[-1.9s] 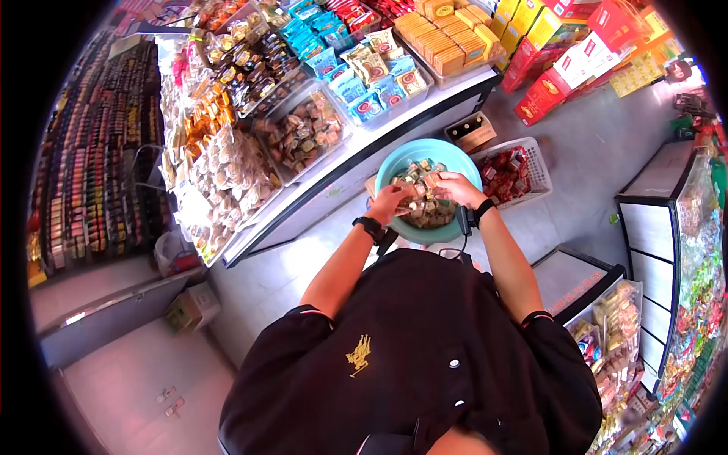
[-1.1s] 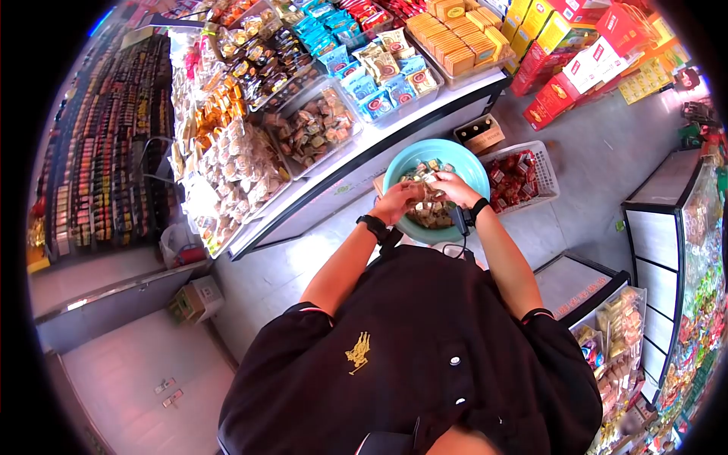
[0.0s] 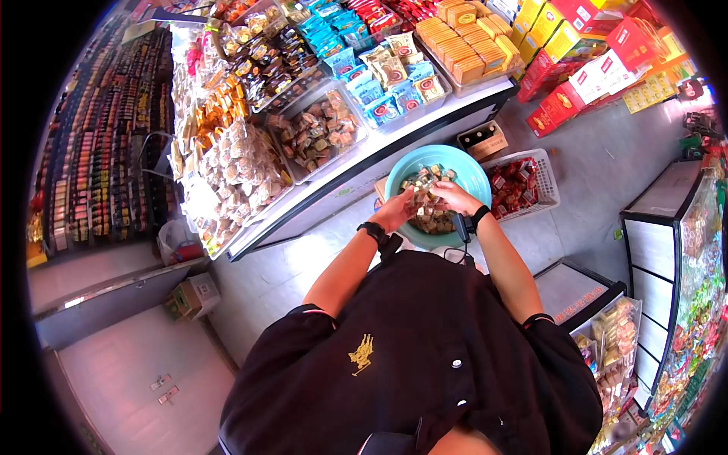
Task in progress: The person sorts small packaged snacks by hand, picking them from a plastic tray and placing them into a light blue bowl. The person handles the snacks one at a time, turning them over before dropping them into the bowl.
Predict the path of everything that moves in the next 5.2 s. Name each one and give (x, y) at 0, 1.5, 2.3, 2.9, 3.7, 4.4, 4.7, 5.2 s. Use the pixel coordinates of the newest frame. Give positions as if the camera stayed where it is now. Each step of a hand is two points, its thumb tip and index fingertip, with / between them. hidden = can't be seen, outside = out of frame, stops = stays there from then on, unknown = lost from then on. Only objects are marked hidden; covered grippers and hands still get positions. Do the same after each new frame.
handful of small wrapped snacks: hidden (326, 139) (320, 131) (402, 172) (419, 187) (436, 196) hidden hidden
left hand: (415, 192)/(422, 196) (327, 144)/(317, 141) (320, 130)/(319, 131) (379, 177)/(388, 178) (393, 184)/(404, 185) (408, 214)/(409, 212) (399, 218)/(400, 216) (369, 213)/(373, 210)
right hand: (433, 189)/(429, 188) (326, 137)/(334, 129) (322, 124)/(321, 126) (410, 158)/(405, 156) (435, 191)/(424, 185) (437, 196)/(438, 184) (439, 193)/(438, 195) (423, 177)/(421, 175)

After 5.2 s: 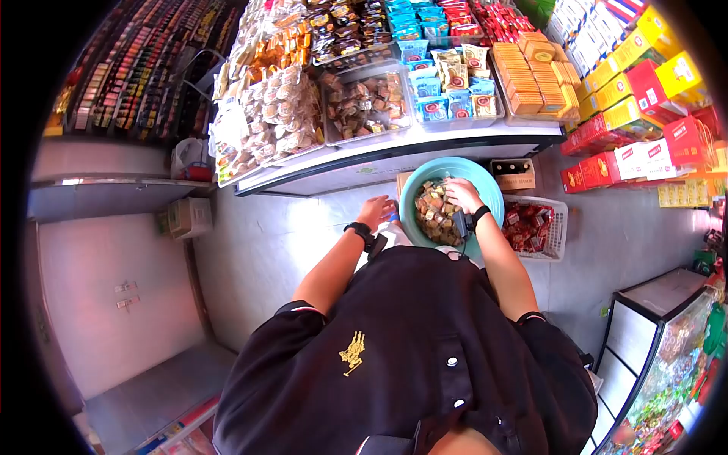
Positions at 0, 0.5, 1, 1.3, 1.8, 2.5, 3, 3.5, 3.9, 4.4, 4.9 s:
handful of small wrapped snacks: hidden hidden hidden (365, 128) (361, 137) (365, 111) (426, 168) (463, 202) (468, 203) (459, 205) hidden
left hand: (385, 197)/(390, 196) (351, 134)/(356, 130) (351, 124)/(354, 122) (348, 123)/(352, 123) (339, 130)/(343, 129) (346, 126)/(349, 125) (420, 170)/(420, 160) (444, 203)/(449, 204) (448, 226)/(453, 217) (429, 219)/(431, 209) (398, 197)/(402, 195)
right hand: (447, 184)/(446, 181) (388, 123)/(388, 121) (365, 127)/(374, 120) (362, 133)/(369, 125) (362, 142)/(366, 133) (362, 110)/(365, 105) (424, 166)/(420, 161) (468, 193)/(466, 190) (465, 198)/(463, 194) (456, 207)/(456, 205) (459, 199)/(458, 199)

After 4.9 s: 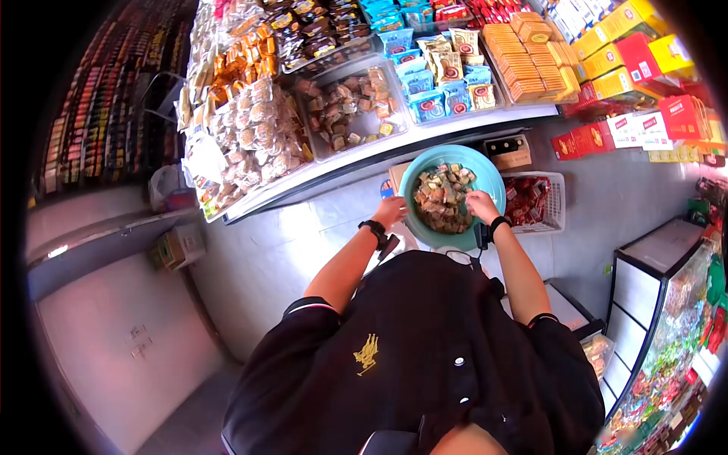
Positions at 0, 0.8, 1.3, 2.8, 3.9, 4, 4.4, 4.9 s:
handful of small wrapped snacks: hidden hidden hidden (364, 126) (462, 202) (463, 206) (457, 206) (464, 203)
left hand: (404, 205)/(406, 201) (368, 170)/(373, 167) (342, 120)/(346, 120) (355, 122)/(363, 124) (445, 208)/(440, 199) (450, 215)/(450, 205) (441, 214)/(439, 211) (435, 209)/(435, 212)
right hand: (467, 199)/(465, 198) (411, 144)/(409, 140) (367, 103)/(378, 84) (365, 134)/(364, 129) (473, 210)/(473, 204) (470, 213)/(470, 206) (464, 207)/(463, 202) (469, 198)/(464, 195)

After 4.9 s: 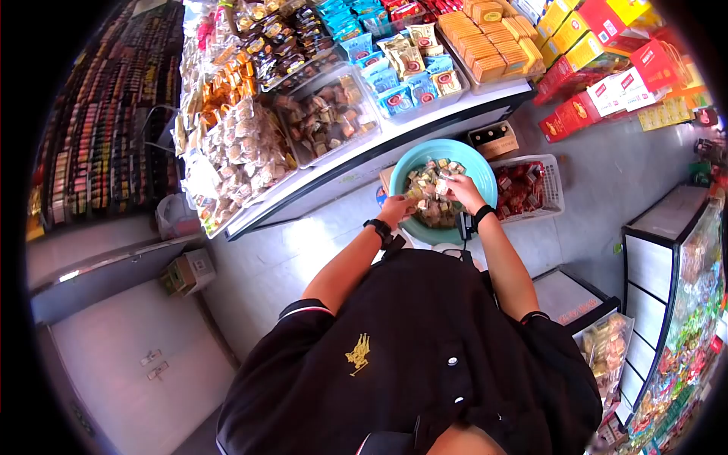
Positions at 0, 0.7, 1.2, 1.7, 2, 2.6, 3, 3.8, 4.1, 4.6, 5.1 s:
handful of small wrapped snacks: hidden hidden hidden hidden (346, 135) (343, 135) (347, 127) (419, 187) (423, 188) hidden hidden
left hand: (414, 197)/(415, 200) (379, 186)/(383, 188) (319, 134)/(322, 133) (336, 145)/(338, 141) (337, 146)/(338, 142) (338, 145)/(340, 146) (333, 132)/(336, 137) (416, 190)/(417, 188) (403, 204)/(405, 203) (351, 206)/(353, 205) (307, 138)/(303, 134)
right hand: (446, 181)/(442, 180) (407, 165)/(406, 162) (344, 122)/(349, 118) (351, 138)/(357, 135) (338, 140)/(345, 136) (338, 137)/(339, 134) (349, 122)/(349, 118) (426, 179)/(424, 182) (445, 179)/(447, 183) (466, 176)/(466, 178) (353, 121)/(354, 118)

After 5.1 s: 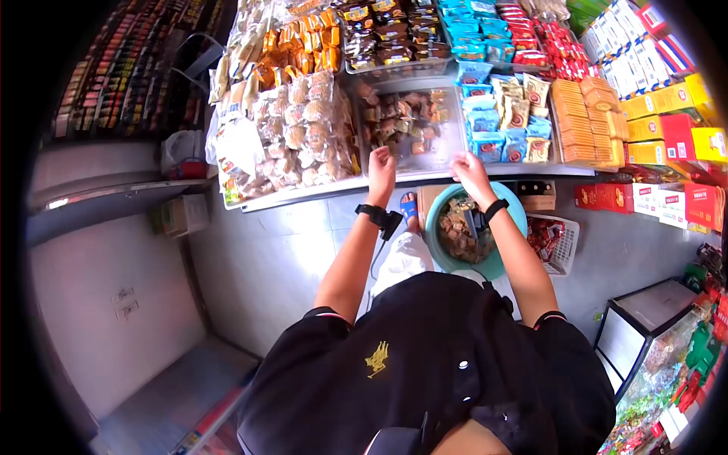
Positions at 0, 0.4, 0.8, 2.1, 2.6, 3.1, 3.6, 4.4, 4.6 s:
small yellow wrapped snacks: hidden hidden hidden (424, 180) (447, 201) (500, 255) (511, 278) (511, 259) (509, 262)
small brown wrapped snacks: hidden hidden hidden (468, 170) (498, 199) (524, 247) (526, 262) (524, 252) (520, 251)
left hand: (392, 157)/(386, 148) (394, 125)/(380, 102) (389, 123)/(387, 112) (419, 172)/(414, 167) (436, 191)/(444, 191) (504, 251)/(509, 247) (518, 274)/(522, 272) (521, 262)/(522, 257) (519, 265)/(520, 261)
right hand: (452, 163)/(452, 157) (408, 110)/(420, 107) (404, 115)/(413, 116) (487, 167)/(478, 161) (516, 199)/(505, 191) (536, 245)/(527, 240) (532, 264)/(525, 259) (527, 256)/(520, 247) (524, 254)/(517, 246)

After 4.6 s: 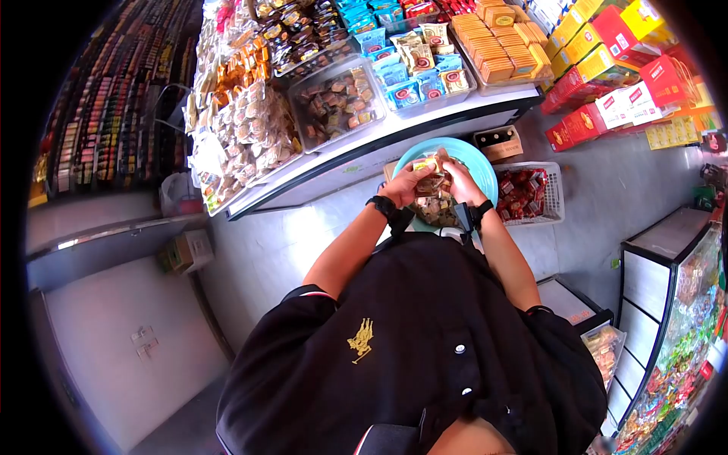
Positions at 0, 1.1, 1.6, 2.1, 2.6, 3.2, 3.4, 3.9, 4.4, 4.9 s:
small yellow wrapped snacks: (423, 166) (431, 169) (428, 169) (430, 169) (430, 177) (443, 174) stops
small brown wrapped snacks: (441, 159) (446, 163) (462, 161) (464, 158) (459, 166) (468, 166) (466, 166) (454, 172) stops
left hand: (432, 164)/(439, 165) (436, 163)/(444, 165) (430, 158)/(437, 163) (435, 167)/(438, 162) (438, 176)/(442, 171) (449, 178)/(454, 167) (456, 176)/(455, 168) (445, 168)/(450, 165) (438, 164)/(443, 160) (440, 193)/(444, 156)
right hand: (446, 160)/(438, 156) (444, 174)/(442, 166) (464, 159)/(459, 157) (472, 153)/(465, 150) (459, 165)/(456, 158) (459, 167)/(461, 161) (456, 168)/(459, 161) (454, 177)/(451, 158) (446, 172)/(452, 164) (443, 182)/(453, 164)

